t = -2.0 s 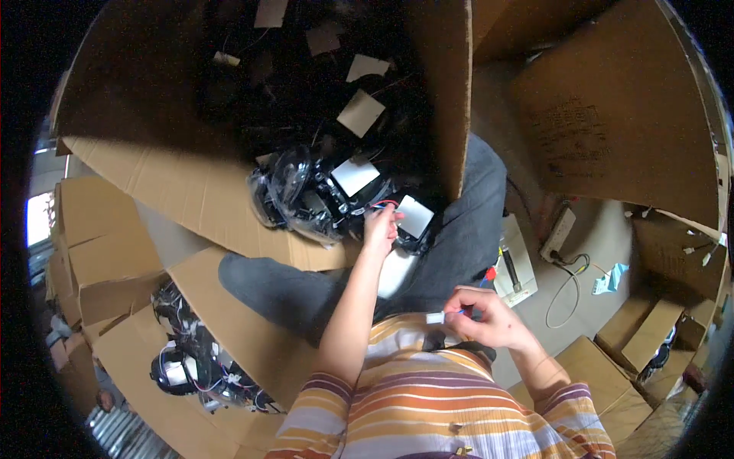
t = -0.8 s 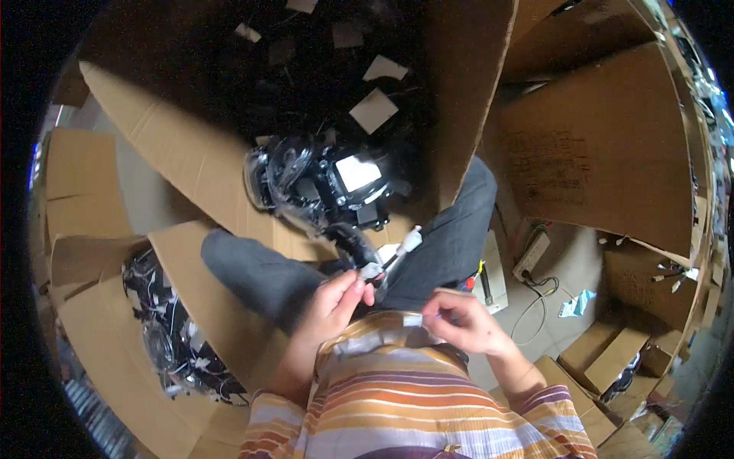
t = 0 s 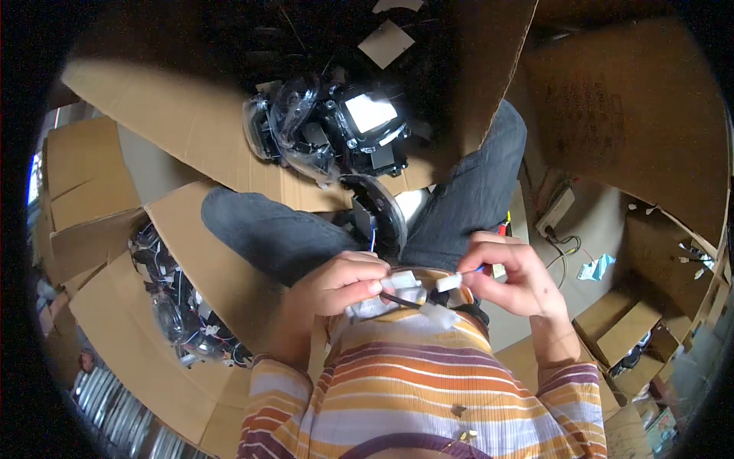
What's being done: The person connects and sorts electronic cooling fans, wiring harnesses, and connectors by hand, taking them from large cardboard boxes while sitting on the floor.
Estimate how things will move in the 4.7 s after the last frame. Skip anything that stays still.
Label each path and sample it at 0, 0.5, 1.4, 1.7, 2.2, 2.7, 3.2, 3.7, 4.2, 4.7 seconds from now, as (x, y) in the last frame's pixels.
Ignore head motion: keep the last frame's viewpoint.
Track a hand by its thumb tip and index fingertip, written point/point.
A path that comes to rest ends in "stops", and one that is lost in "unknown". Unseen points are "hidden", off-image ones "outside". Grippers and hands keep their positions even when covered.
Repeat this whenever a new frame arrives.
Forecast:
white test connector with wires: (448, 282) (430, 285) (468, 288) (462, 272) (484, 268) (451, 273) (458, 262) (457, 269) (444, 282) (455, 279)
black wired unit with clear cover: (375, 213) (388, 224) (382, 205) (379, 205) (242, 283) (198, 353) stops
black wired unit with clear cover: (370, 118) (370, 118) (370, 118) (370, 118) (370, 118) (370, 118) (363, 122) (384, 160) (381, 194) (374, 190)
left hand: (382, 288)/(383, 292) (399, 302)/(402, 306) (379, 271)/(397, 257) (375, 273)/(394, 260) (170, 386)/(159, 372) (316, 201)/(314, 181) (399, 116)/(395, 116) (359, 159)/(362, 155) (374, 200)/(390, 186) (392, 258)/(398, 231)
right hand: (470, 281)/(467, 278) (450, 288)/(453, 283) (484, 286)/(484, 286) (479, 277)/(481, 277) (495, 266)/(494, 269) (464, 274)/(463, 273) (472, 262)/(471, 263) (471, 268)/(470, 268) (461, 283)/(460, 278) (473, 280)/(473, 275)

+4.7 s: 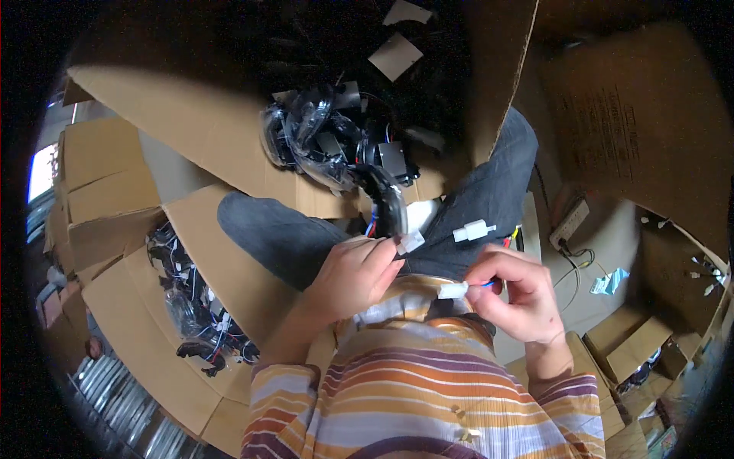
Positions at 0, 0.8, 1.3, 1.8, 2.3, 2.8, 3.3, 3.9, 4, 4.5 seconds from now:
white test connector with wires: (452, 291) (445, 267) (489, 243) (470, 288) (461, 294) (479, 280) (447, 269) (468, 259) (474, 256) (441, 282)
black wired unit with clear cover: (382, 201) (378, 212) (374, 215) (369, 218) (370, 220) (365, 240) (177, 350) stops
black wired unit with clear cover: (396, 59) (396, 59) (396, 59) (396, 59) (396, 59) (396, 59) (396, 59) (396, 59) (400, 71) (367, 230)
left hand: (397, 267)/(403, 242) (394, 283)/(416, 248) (381, 270)/(393, 232) (374, 286)/(383, 273) (380, 290)/(385, 278) (305, 315)/(302, 297) (211, 319)/(195, 301) (414, 46)/(405, 39) (416, 57)/(405, 54) (362, 177)/(385, 166)
right hand: (469, 293)/(470, 288) (464, 271)/(467, 266) (499, 250)/(498, 251) (485, 286)/(484, 284) (479, 291)/(477, 291) (490, 282)/(489, 282) (465, 274)/(458, 265) (484, 263)/(483, 261) (487, 260)/(486, 258) (459, 284)/(455, 280)

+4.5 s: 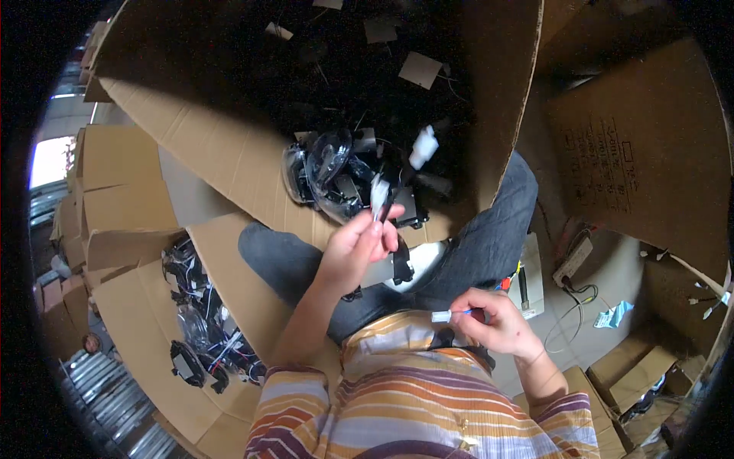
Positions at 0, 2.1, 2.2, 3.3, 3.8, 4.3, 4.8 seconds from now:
white test connector with wires: (442, 317) (454, 311) (452, 311) (454, 295) (473, 267) (444, 264) (440, 286)
black wired unit with clear cover: (378, 269) (378, 261) (377, 261) (190, 262) stops
black wired unit with clear cover: hidden hidden hidden (315, 55) (323, 72) (354, 236) hidden
left hand: (376, 223)/(396, 213) (387, 312)/(396, 309) (386, 315)/(394, 311) (318, 80)/(322, 76) (318, 74)/(319, 72) (341, 180)/(356, 180) (381, 224)/(400, 232)
right hand: (457, 319)/(454, 315) (467, 314)/(470, 314) (468, 315)/(470, 314) (466, 293)/(465, 297) (479, 268)/(479, 269) (457, 265)/(451, 260) (430, 274)/(423, 267)

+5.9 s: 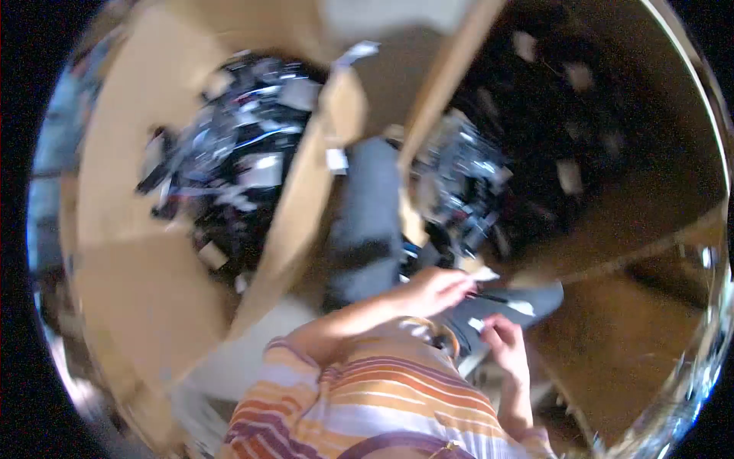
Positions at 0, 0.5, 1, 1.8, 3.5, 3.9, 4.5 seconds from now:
white test connector with wires: (477, 325) (501, 334) (493, 344) (516, 354) (497, 355) (496, 349) (502, 345)
black wired unit with clear cover: (431, 262) (447, 277) (454, 280) (452, 268) (438, 266) (208, 188) (215, 136)
left hand: (468, 291)/(472, 292) (472, 319)/(463, 328) (469, 336)/(454, 336) (466, 304)/(468, 307) (450, 312)/(448, 318) (160, 265)/(165, 249) (498, 231)/(488, 223)
right hand: (484, 329)/(480, 328) (510, 340)/(505, 338) (502, 355)/(501, 355) (524, 360)/(519, 361) (506, 364)/(506, 363) (506, 359)/(504, 357) (509, 355)/(505, 353)

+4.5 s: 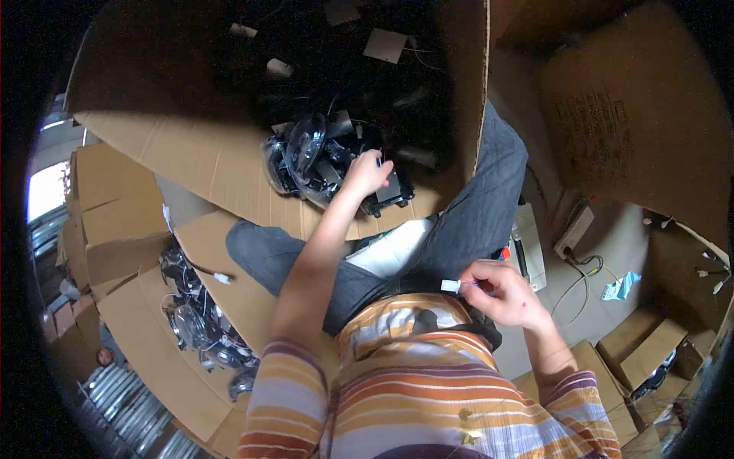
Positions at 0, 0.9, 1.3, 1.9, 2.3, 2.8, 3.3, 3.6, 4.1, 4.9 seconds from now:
white test connector with wires: (451, 286) (444, 285) (423, 290) (404, 290) (421, 275) (454, 264) (481, 246) (479, 232) (437, 283) (443, 249)
black wired unit with clear cover: (385, 189) (388, 181) (346, 240) (340, 228) (347, 223) (345, 246) (373, 218) (371, 241) (370, 264) (339, 274)
left hand: (389, 166)/(381, 166) (367, 182)/(378, 187) (348, 216)/(364, 205) (360, 254)/(375, 246) (381, 266)/(392, 262) (376, 266)/(392, 259) (379, 245)/(393, 239) (401, 267)/(408, 272) (403, 307)/(396, 306) (407, 284)/(405, 294)
right hand: (469, 289)/(468, 288) (458, 289)/(458, 289) (435, 296)/(437, 294) (419, 294)/(420, 295) (431, 281)/(432, 283) (469, 269)/(466, 274) (491, 251)/(489, 254) (489, 239)/(487, 244) (450, 285)/(448, 289) (463, 256)/(456, 241)

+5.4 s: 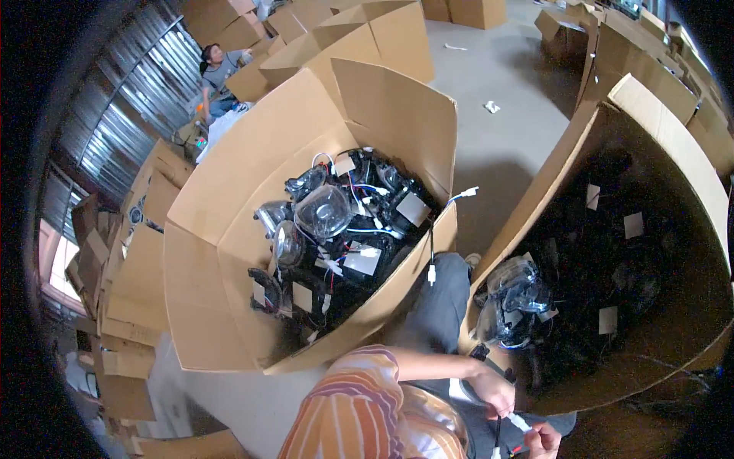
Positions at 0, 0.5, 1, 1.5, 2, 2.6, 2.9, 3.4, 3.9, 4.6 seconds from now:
white test connector with wires: (524, 427) (508, 423) (533, 444) (520, 444) (516, 434) (514, 434) (511, 441) (517, 431) (517, 427) (505, 424)
black wired unit with clear cover: (491, 374) (497, 365) (507, 370) (508, 363) (503, 356) (341, 279) (341, 279) (341, 279) (341, 279) hidden
black wired unit with clear cover: (525, 298) (525, 298) (525, 298) (525, 298) (525, 298) (525, 298) (538, 287) (511, 270) (503, 271) (519, 322)
left hand: (505, 420)/(489, 421) (489, 418)/(478, 416) (493, 404)/(495, 409) (485, 400)/(496, 403) (481, 394)/(495, 395) (333, 274)/(342, 245) (535, 322)/(544, 319) (522, 263)/(522, 255) (541, 269)/(538, 258) (545, 323)/(547, 327)
right hand: (529, 434)/(535, 426) (519, 428)/(518, 428) (538, 447)/(535, 450) (528, 448)/(523, 450) (523, 443)/(519, 445) (524, 441)/(518, 442) (517, 448)/(511, 450) (521, 436)/(516, 439) (522, 433)/(517, 434) (512, 431)/(508, 433)

